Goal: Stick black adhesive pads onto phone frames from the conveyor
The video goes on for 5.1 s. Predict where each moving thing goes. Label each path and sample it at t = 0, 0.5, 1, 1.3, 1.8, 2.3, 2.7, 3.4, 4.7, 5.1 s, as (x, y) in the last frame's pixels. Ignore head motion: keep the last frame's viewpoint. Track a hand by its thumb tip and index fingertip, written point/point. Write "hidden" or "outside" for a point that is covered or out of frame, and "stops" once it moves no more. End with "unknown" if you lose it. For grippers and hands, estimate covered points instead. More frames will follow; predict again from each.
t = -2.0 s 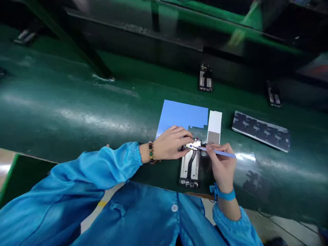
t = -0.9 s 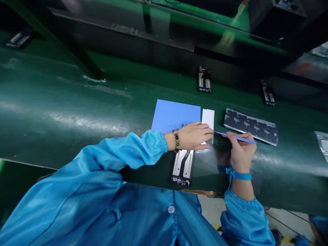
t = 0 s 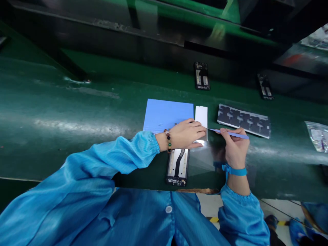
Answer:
purple tweezers: (230, 133) (199, 188) (194, 193) (226, 175) (264, 184) (228, 165) (206, 159) (205, 160) (207, 158) (219, 156)
black adhesive pad: (236, 168) (236, 168) (236, 168) (236, 168) (236, 170) (203, 156) (178, 152) (178, 153) (176, 154) (178, 156)
left hand: (203, 146)/(204, 136) (168, 187)/(168, 182) (168, 186)/(167, 186) (185, 190)/(182, 182) (224, 199)/(226, 174) (183, 149)/(186, 142) (177, 147)/(182, 138) (177, 147)/(182, 139) (177, 148)/(185, 144) (178, 158)/(189, 148)
right hand: (221, 128)/(230, 133) (191, 183)/(202, 192) (186, 187)/(196, 197) (219, 168)/(227, 173) (253, 175)/(266, 185) (222, 158)/(231, 167) (198, 152)/(207, 161) (198, 152)/(206, 161) (201, 151)/(210, 159) (213, 149)/(220, 155)

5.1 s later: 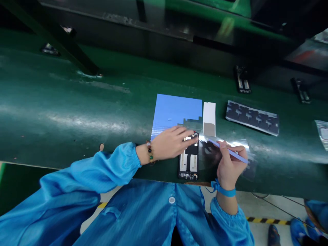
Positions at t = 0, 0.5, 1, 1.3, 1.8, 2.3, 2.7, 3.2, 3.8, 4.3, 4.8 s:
purple tweezers: (228, 151) (230, 151) (230, 151) (227, 149) (229, 149) (232, 148) (235, 150) (234, 151) (230, 148) (226, 148) (234, 148)
black phone frame: (189, 156) (195, 137) (167, 48) stops
black adhesive pad: (192, 148) (204, 123) (170, 42) stops
left hand: (186, 152)/(198, 143) (175, 140)/(189, 142) (155, 74)/(157, 68) (151, 75)/(153, 71) (151, 76)/(155, 74) (152, 76)/(157, 75) (153, 77)/(159, 76) (154, 78)/(160, 77) (156, 79)/(162, 78) stops
right hand: (222, 144)/(228, 151) (227, 144)/(231, 150) (223, 144)/(228, 149) (221, 143)/(227, 145) (220, 143)/(227, 144) (226, 143)/(226, 143) (229, 144)/(229, 145) (229, 145)/(230, 145) (232, 144)/(231, 142) (218, 143)/(228, 138) (226, 143)/(223, 141)

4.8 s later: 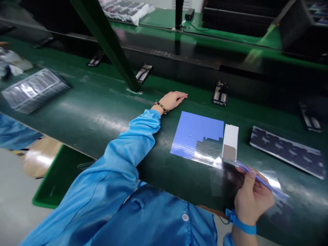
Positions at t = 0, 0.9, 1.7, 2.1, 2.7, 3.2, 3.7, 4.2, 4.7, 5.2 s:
purple tweezers: (260, 180) (256, 181) (259, 182) (261, 181) (233, 145) (242, 153) (234, 167) (247, 170) (267, 158) (265, 158)
black phone frame: (144, 73) (144, 73) (156, 74) (162, 69) (212, 174) (208, 174) stops
left hand: (184, 99)/(189, 99) (184, 98)/(188, 99) (164, 79)/(160, 74) (166, 63)/(163, 71) (211, 163)/(218, 151) (208, 162)/(212, 154) (205, 161)/(212, 157) (206, 161)/(208, 159) (225, 167)/(224, 158) (231, 165)/(232, 154)
right hand: (251, 171)/(247, 169) (246, 171)/(244, 172) (254, 175)/(250, 174) (254, 174)/(249, 170) (226, 141)/(234, 145) (231, 148)/(240, 154) (225, 161)/(234, 168) (237, 162)/(248, 169) (256, 151)/(268, 158) (258, 151)/(267, 158)

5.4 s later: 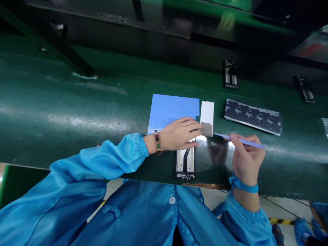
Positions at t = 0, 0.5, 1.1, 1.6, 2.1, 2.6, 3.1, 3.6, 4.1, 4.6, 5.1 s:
purple tweezers: (240, 141) (206, 182) (205, 183) (263, 173) (280, 181) (226, 155) (213, 149) (213, 149) (229, 150) (227, 149) (205, 141)
black adhesive pad: (250, 171) (250, 171) (250, 171) (250, 169) (249, 168) (201, 149) (190, 147) (189, 147) (189, 148) (190, 146) (197, 143)
left hand: (199, 145)/(201, 136) (178, 183)/(176, 182) (178, 180)/(176, 181) (216, 192)/(218, 175) (239, 204)/(240, 174) (184, 144)/(188, 140) (183, 143)/(189, 134) (183, 142)/(188, 136) (182, 146)/(194, 137) (190, 152)/(186, 144) (191, 134)/(188, 137)
right hand: (230, 137)/(240, 143) (196, 178)/(206, 186) (199, 178)/(209, 185) (252, 166)/(260, 172) (271, 172)/(284, 182) (219, 150)/(228, 157) (205, 144)/(215, 151) (205, 144)/(214, 150) (220, 144)/(229, 150) (221, 147)/(221, 143) (193, 147)/(193, 139)

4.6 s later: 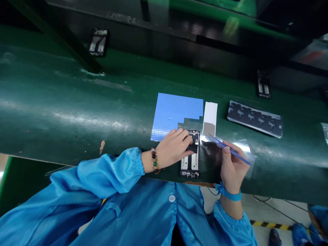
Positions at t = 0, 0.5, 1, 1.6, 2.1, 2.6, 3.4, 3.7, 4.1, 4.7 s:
purple tweezers: (230, 149) (208, 141) (215, 141) (231, 143) (234, 146) (220, 147) (225, 141) (220, 141) stops
black adhesive pad: (193, 146) (200, 142) (197, 134) (211, 133) (189, 142) (191, 144) (197, 146) (194, 147) stops
left hand: (193, 152)/(189, 143) (195, 133)/(192, 136) (186, 146)/(190, 144) (192, 135)/(193, 138) (191, 136)/(191, 131) (194, 137)/(193, 134) (189, 142)/(194, 137) stops
right hand: (224, 146)/(224, 143) (196, 146)/(197, 138) (199, 137)/(202, 134) (211, 137)/(218, 139) (228, 142)/(222, 135) (215, 143)/(219, 145) (216, 137)/(225, 140) (212, 137)/(221, 140) (213, 137)/(221, 140) (211, 136)/(219, 138)

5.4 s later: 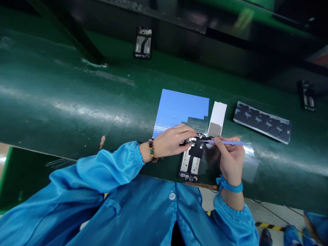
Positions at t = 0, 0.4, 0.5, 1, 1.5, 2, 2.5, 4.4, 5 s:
purple tweezers: (224, 142) (223, 142) (223, 142) (222, 142) (236, 147) (233, 145) (231, 146) (246, 149) (228, 121)
black phone frame: (192, 158) (192, 158) (192, 158) (192, 158) (192, 158) (192, 158) (194, 158) (216, 57) (216, 57)
black phone frame: (143, 43) (143, 43) (143, 43) (143, 43) (143, 43) (143, 43) (143, 43) (183, 28) (195, 152)
black adhesive pad: (196, 148) (196, 148) (196, 147) (197, 148) (197, 148) (198, 148) (198, 149) (219, 53) (219, 53)
left hand: (191, 143)/(199, 138) (191, 143)/(199, 138) (191, 143)/(199, 138) (191, 144)/(198, 141) (190, 146)/(201, 139) (192, 144)/(198, 139) (191, 144)/(198, 137) (182, 24)/(180, 39) (199, 140)/(202, 129)
right hand: (216, 138)/(225, 141) (216, 138)/(223, 140) (216, 138)/(223, 140) (215, 138)/(223, 140) (229, 143)/(237, 146) (227, 141)/(229, 142) (225, 142)/(227, 142) (244, 143)/(243, 144) (221, 118)/(227, 121)

